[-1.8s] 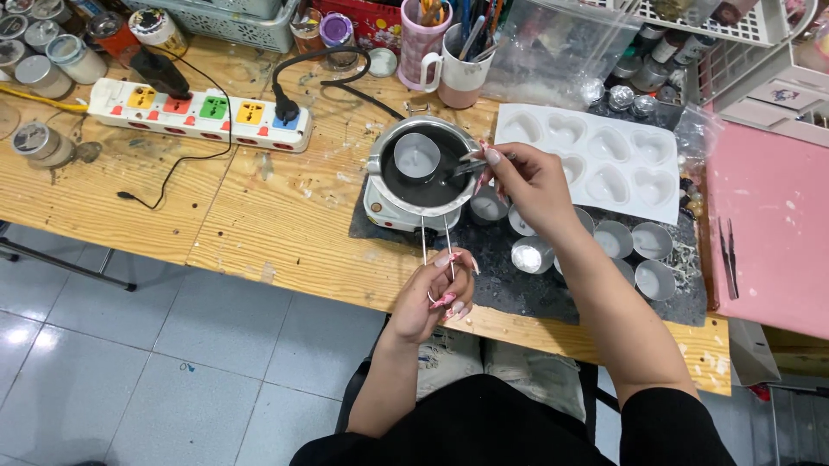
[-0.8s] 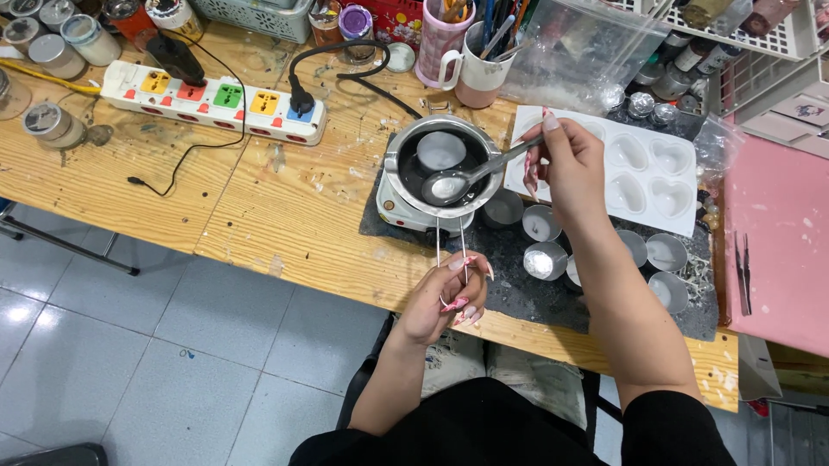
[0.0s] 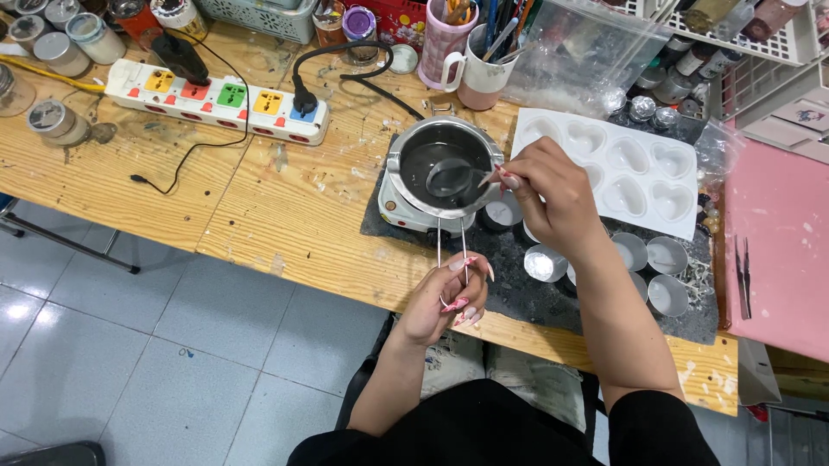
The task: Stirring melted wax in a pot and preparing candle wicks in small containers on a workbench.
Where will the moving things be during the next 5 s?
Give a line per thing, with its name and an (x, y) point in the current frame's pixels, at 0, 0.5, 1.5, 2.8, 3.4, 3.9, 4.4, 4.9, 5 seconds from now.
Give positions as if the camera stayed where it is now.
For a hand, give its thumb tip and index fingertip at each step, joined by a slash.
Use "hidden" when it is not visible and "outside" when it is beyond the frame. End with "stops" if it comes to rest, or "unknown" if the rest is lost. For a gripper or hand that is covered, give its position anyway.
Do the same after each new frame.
metal spoon: (481, 179) (475, 173) (460, 176) (458, 176) (478, 161) (498, 167) (477, 158) (488, 160) (477, 168)
small aluminium tealight cup: (449, 180) (453, 167) (426, 165) (434, 161) (455, 156) (475, 166) (446, 151) (468, 153) (453, 149)
left hand: (459, 259)/(485, 273) (458, 261)/(484, 274) (456, 262)/(482, 273) (462, 229)/(450, 255) (461, 228)/(455, 252) (464, 227)/(457, 252) stops
right hand: (504, 175)/(502, 170) (490, 183)/(488, 175) (477, 197)/(472, 182) (477, 189)/(474, 177) (496, 185)/(492, 171) (515, 179)/(514, 168) (504, 175)/(498, 162) (502, 184)/(498, 166) (500, 188)/(494, 170)

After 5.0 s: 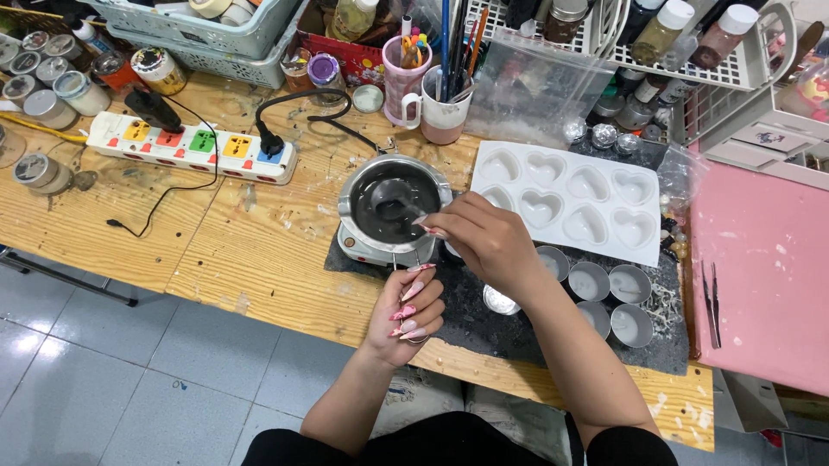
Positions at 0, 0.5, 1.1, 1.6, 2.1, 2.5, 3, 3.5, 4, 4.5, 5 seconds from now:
metal spoon: (416, 217) (428, 203) (422, 202) (430, 209) (444, 204) (443, 195) (448, 200) (443, 190) (452, 199) (446, 197) (442, 202)
small aluminium tealight cup: (391, 201) (406, 200) (391, 200) (390, 216) (388, 221) (393, 217) (401, 216) (397, 215) (406, 206) (400, 217) (396, 221)
right hand: (441, 235)/(431, 219) (444, 225)/(441, 213) (434, 226)/(430, 211) (448, 215)/(441, 207) (472, 187)/(458, 193) (483, 185)/(467, 187) (478, 184)/(464, 191) (494, 179)/(478, 186) (484, 179)/(469, 189) (500, 173)/(480, 185) (473, 192)/(462, 199)

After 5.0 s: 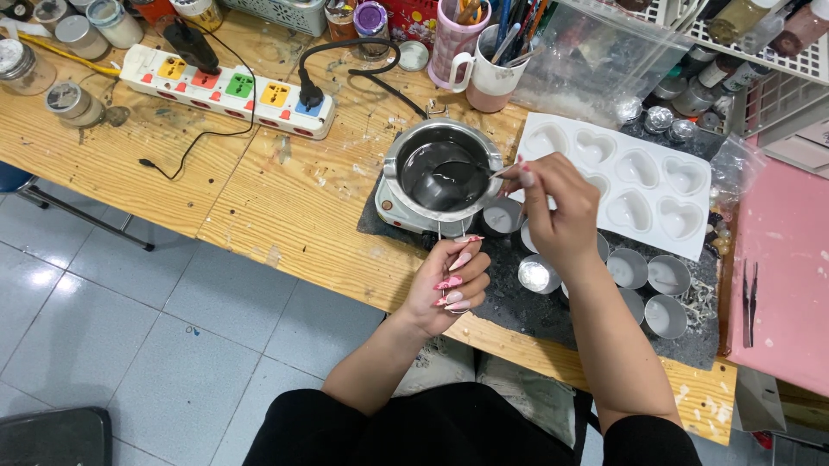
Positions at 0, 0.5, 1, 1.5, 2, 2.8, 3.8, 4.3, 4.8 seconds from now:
metal spoon: (490, 172) (485, 175) (457, 191) (475, 171) (490, 168) (475, 166) (462, 188) (445, 183) (462, 181)
small aluminium tealight cup: (438, 189) (429, 190) (432, 182) (449, 169) (444, 182) (443, 170) (438, 184) (427, 174) (436, 174)
left hand: (465, 239)/(454, 265) (465, 239)/(454, 265) (463, 237)/(456, 263) (465, 240)/(458, 264) (465, 240)/(456, 264) (457, 239)/(452, 260) (436, 236)/(437, 259) stops
right hand: (528, 164)/(512, 171) (540, 155)/(514, 164) (481, 216)/(477, 204) (493, 189)/(490, 181) (544, 149)/(520, 159) (493, 194)/(492, 186) (494, 217)/(484, 205) (472, 214)/(463, 201) (485, 206)/(482, 198)

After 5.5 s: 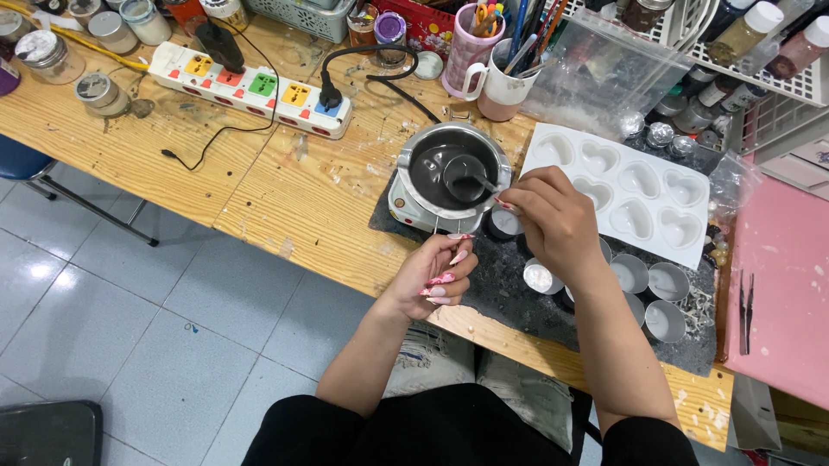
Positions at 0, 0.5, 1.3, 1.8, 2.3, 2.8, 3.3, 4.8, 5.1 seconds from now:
metal spoon: (487, 185) (487, 169) (496, 165) (508, 176) (503, 172) (502, 165) (499, 169) (471, 176) (483, 196)
small aluminium tealight cup: (464, 177) (464, 167) (447, 185) (451, 180) (447, 180) (447, 182) (461, 176) (453, 172) (448, 181)
right hand: (505, 204)/(503, 195) (505, 191)/(505, 180) (553, 158)/(535, 159) (533, 163)/(520, 169) (561, 149)/(538, 157) (558, 154)/(540, 157) (531, 171)/(524, 168) (500, 198)/(494, 189) (510, 205)/(508, 197)

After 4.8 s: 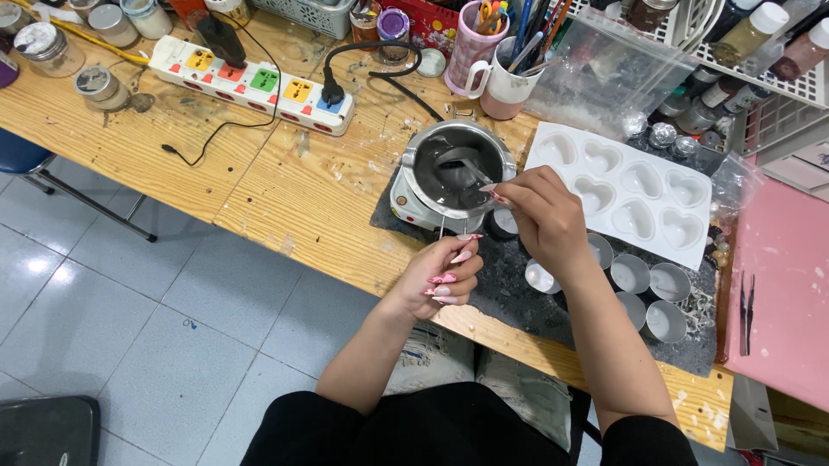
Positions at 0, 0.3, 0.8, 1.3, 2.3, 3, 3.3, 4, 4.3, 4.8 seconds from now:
metal spoon: (477, 173) (488, 194) (471, 184) (494, 176) (512, 171) (512, 160) (502, 171) (493, 175) (511, 167) (504, 171)
small aluminium tealight cup: (459, 170) (453, 179) (454, 184) (462, 189) (465, 176) (453, 173) (458, 180) (440, 177) (448, 175) (447, 184)
right hand: (505, 196)/(499, 188) (515, 204)/(513, 195) (492, 210)/(488, 198) (530, 204)/(525, 196) (559, 151)/(539, 159) (588, 146)/(564, 151) (537, 171)/(530, 171) (551, 152)/(531, 162) (557, 154)/(542, 157) (537, 182)/(531, 181)

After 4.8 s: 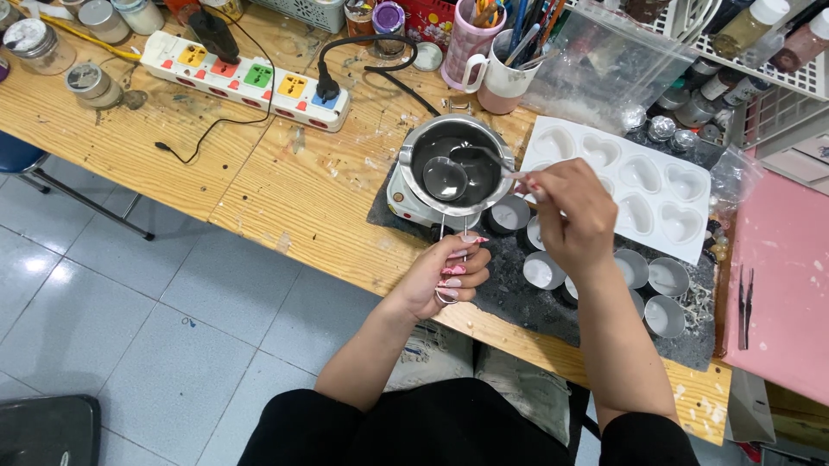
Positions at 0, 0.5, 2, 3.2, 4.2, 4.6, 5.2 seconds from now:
metal spoon: (504, 167) (491, 184) (504, 167) (497, 163) (497, 182) (525, 161) (511, 182)
small aluminium tealight cup: (446, 180) (465, 179) (456, 171) (443, 180) (450, 189) (464, 175) (460, 186)
right hand: (537, 178)/(531, 177) (511, 205)/(511, 196) (528, 186)/(527, 178) (528, 173)/(525, 170) (572, 163)/(546, 175) (582, 177)/(572, 182) (564, 161)/(543, 171)

